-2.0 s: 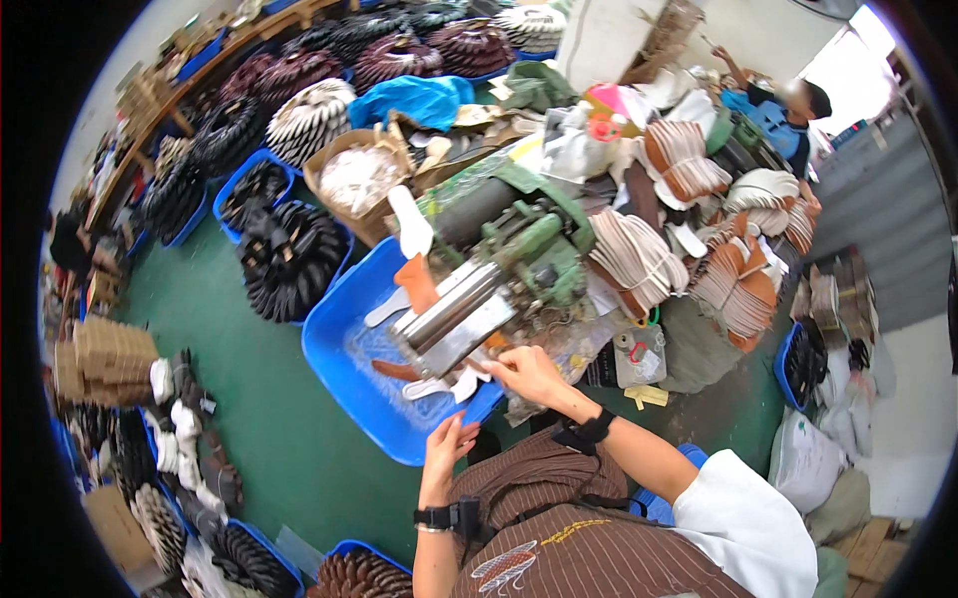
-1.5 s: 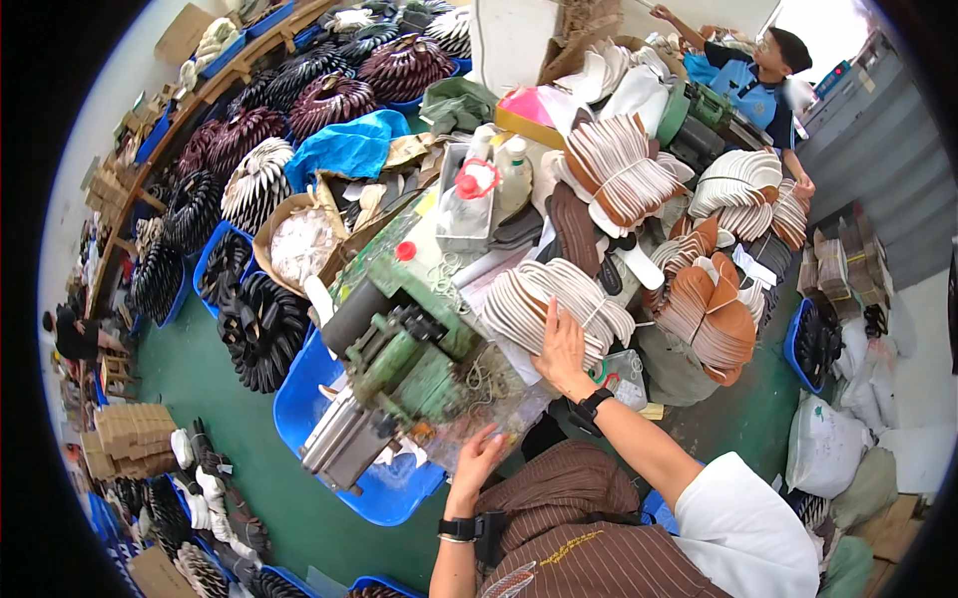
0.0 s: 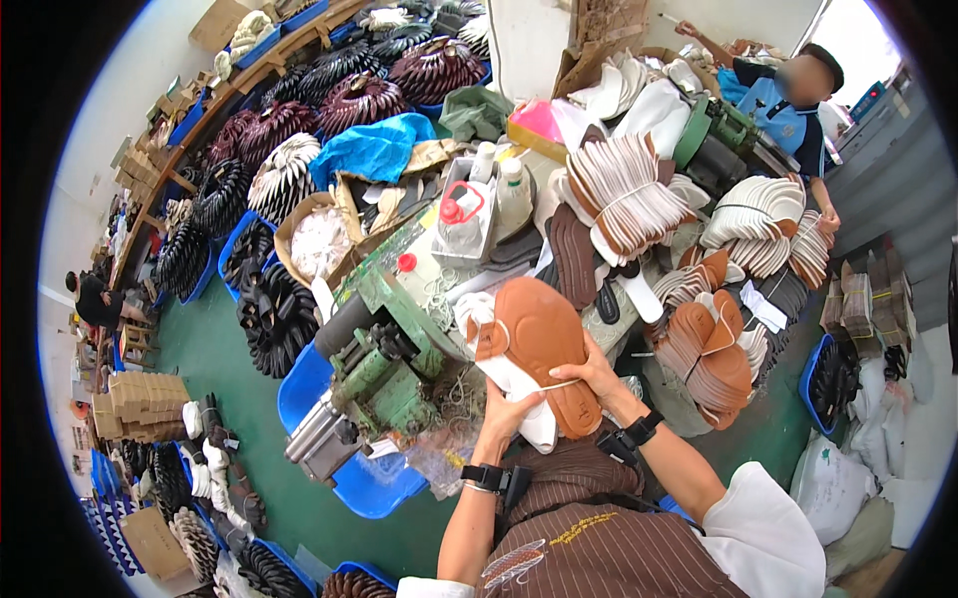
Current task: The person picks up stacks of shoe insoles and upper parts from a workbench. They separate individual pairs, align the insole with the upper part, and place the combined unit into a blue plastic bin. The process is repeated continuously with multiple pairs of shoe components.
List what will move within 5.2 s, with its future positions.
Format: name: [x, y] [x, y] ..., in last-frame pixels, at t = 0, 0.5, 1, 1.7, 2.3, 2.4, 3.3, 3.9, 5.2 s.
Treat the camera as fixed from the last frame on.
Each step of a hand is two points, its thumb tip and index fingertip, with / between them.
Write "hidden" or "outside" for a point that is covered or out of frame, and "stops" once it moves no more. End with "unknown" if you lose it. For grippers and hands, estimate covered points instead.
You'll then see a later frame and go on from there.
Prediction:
tied bundle of white and tan insoles: [527, 356] [527, 359] [540, 356] [540, 359] [541, 354] [542, 357] [514, 381] [576, 308] [576, 308]
stack of tan insoles: hidden hidden hidden hidden hidden hidden [706, 228] [520, 388] [290, 525]
left hand: [542, 394]/[507, 366] [537, 405]/[517, 377] [509, 350]/[474, 320] [480, 333]/[470, 328] [538, 367]/[518, 345] [541, 370]/[517, 344] [521, 395]/[512, 381] [512, 443]/[520, 377] [298, 540]/[288, 520]
right hand: [557, 373]/[563, 325] [546, 380]/[549, 333] [560, 369]/[556, 329] [571, 374]/[567, 330] [553, 354]/[574, 304] [554, 352]/[562, 313] [685, 242]/[732, 236] [564, 391]/[538, 357] [400, 502]/[397, 495]

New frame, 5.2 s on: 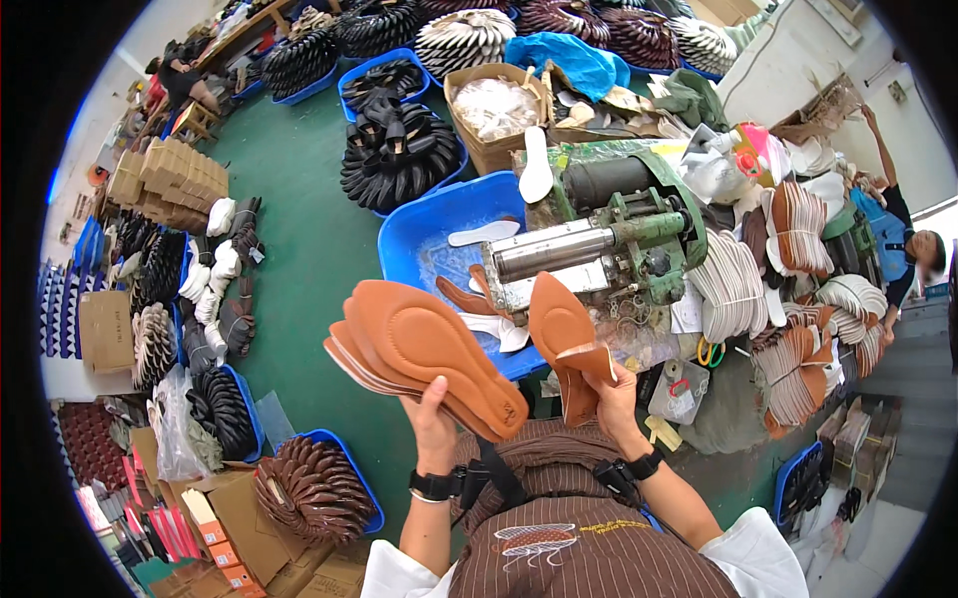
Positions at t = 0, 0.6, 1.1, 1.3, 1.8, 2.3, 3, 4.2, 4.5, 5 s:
stack of tan insoles: [424, 356] [448, 360] [468, 351] [469, 351] [446, 361] [442, 366] [455, 360] [471, 362] stops
pair of tan insoles: hidden hidden hidden hidden hidden hidden hidden [546, 350] [564, 339] [567, 325]
left hand: [438, 379]/[411, 349] [462, 390]/[442, 355] [503, 382]/[477, 350] [501, 386]/[477, 352] [457, 388]/[474, 349] [461, 395]/[467, 354] [502, 387]/[487, 352] [515, 392]/[509, 362] [494, 392]/[502, 359] [499, 391]/[497, 361]
right hand: [586, 372]/[586, 363] [571, 347]/[569, 336] [512, 379]/[528, 332] [514, 387]/[535, 333] [566, 382]/[570, 353] [574, 351]/[581, 343] [538, 363]/[560, 314] [564, 356]/[562, 344] [582, 352]/[583, 332] [580, 316]/[579, 301]

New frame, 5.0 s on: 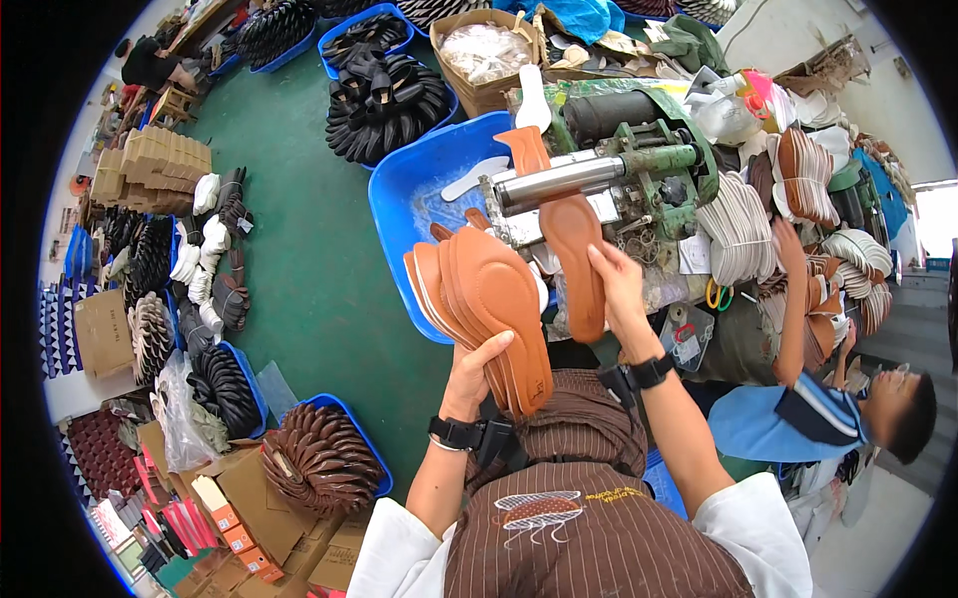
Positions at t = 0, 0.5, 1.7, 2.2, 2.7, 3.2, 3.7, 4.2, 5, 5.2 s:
stack of tan insoles: [479, 306] [483, 302] [485, 295] [488, 295] [461, 287] [503, 290] [565, 255] hidden hidden hidden
pair of tan insoles: [575, 262] [560, 238] hidden hidden hidden hidden hidden hidden hidden hidden
left hand: [508, 335]/[503, 303] [510, 328]/[504, 299] [528, 318]/[506, 288] [522, 303]/[505, 288] [497, 298]/[497, 291] [492, 296]/[509, 280] [450, 295]/[464, 279] [478, 299]/[474, 282] [705, 276]/[699, 250] [753, 263]/[758, 205]
right hand: [588, 252]/[585, 237] [573, 259]/[567, 254] [531, 305]/[526, 308] [532, 310]/[529, 308] [546, 295]/[546, 296] [531, 309]/[523, 293] [578, 257]/[575, 256] [680, 271]/[666, 270] [716, 251]/[699, 249] [741, 271]/[731, 272]

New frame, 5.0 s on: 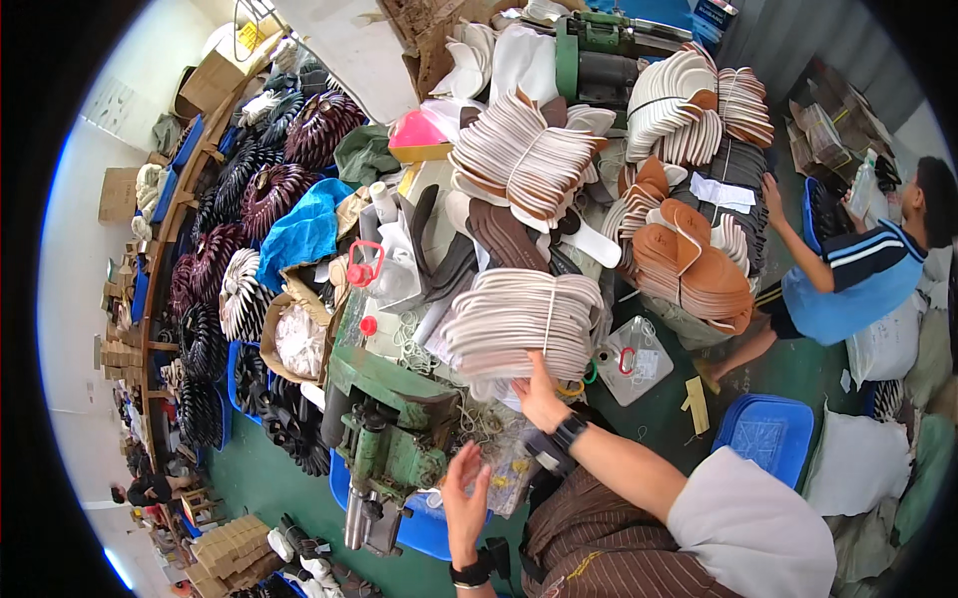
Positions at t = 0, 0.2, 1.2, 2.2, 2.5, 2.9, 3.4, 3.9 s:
tied bundle of white and tan insoles: [524, 324] [526, 341] [501, 370] [478, 340] [498, 356] [509, 364] stops
stack of tan insoles: hidden hidden hidden [618, 397] [593, 348] [520, 492] hidden hidden
green and yellow scissors: [584, 374] hidden hidden hidden hidden hidden hidden [627, 448]
left hand: [489, 470]/[472, 445] [507, 422]/[451, 379] [508, 401]/[457, 388] [503, 354]/[444, 339] [498, 376]/[472, 350] [543, 489]/[525, 482] [566, 465]/[554, 461] [592, 487]/[582, 474]
right hand: [530, 352]/[525, 356] [554, 364]/[556, 361] [534, 392]/[555, 310] [661, 415]/[612, 352] [606, 384]/[609, 332] [605, 422]/[595, 422] [597, 429]/[596, 431] [639, 469]/[633, 473]

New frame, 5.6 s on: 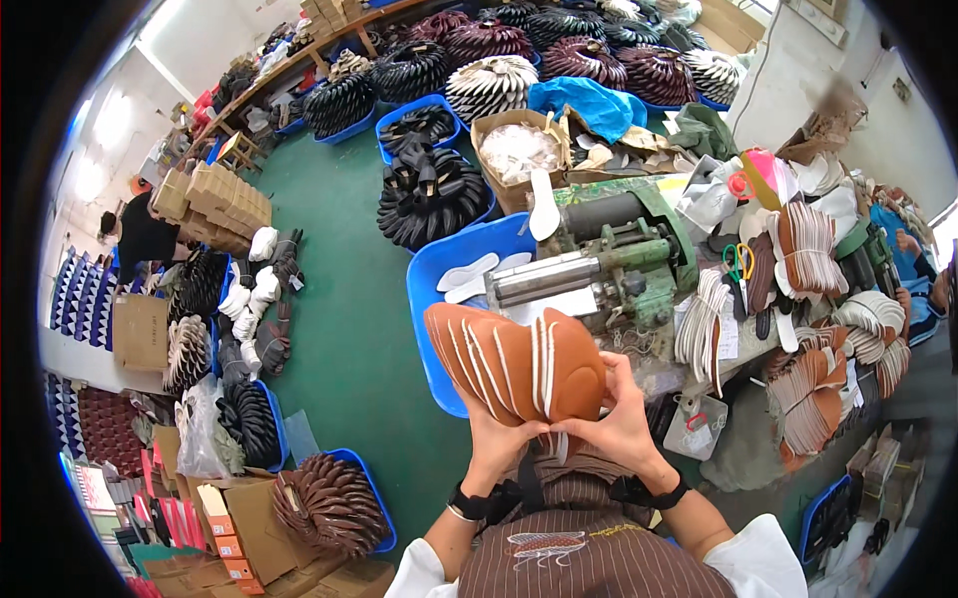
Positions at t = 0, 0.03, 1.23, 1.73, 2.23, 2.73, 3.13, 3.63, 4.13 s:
stack of tan insoles: [516, 366] [514, 366] [412, 395] [437, 401] [440, 405] [464, 390] [472, 362] hidden hidden
pair of tan insoles: hidden hidden [561, 331] [563, 357] [553, 331] hidden hidden hidden hidden
left hand: [549, 421]/[458, 363] [542, 419]/[454, 364] [411, 404]/[390, 386] [421, 410]/[427, 388] [417, 410]/[445, 382] [471, 404]/[461, 377] [473, 401]/[474, 360] [539, 352]/[549, 334] [540, 342]/[553, 334]
right hand: [556, 425]/[590, 359] [552, 423]/[587, 360] [565, 346]/[570, 327] [569, 372]/[586, 330] [555, 342]/[560, 322] [523, 375]/[522, 371] [501, 405]/[524, 361] [515, 401]/[539, 362] [497, 405]/[522, 353]

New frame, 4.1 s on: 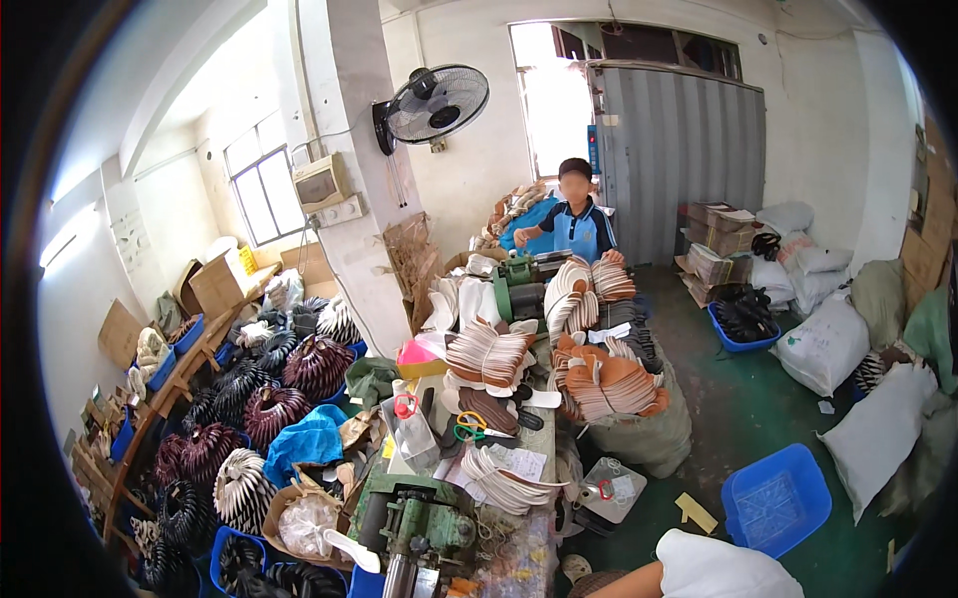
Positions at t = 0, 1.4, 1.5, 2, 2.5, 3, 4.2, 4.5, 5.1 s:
right hand: outside outside/[452, 585] outside/[463, 591] outside outside outside outside outside outside

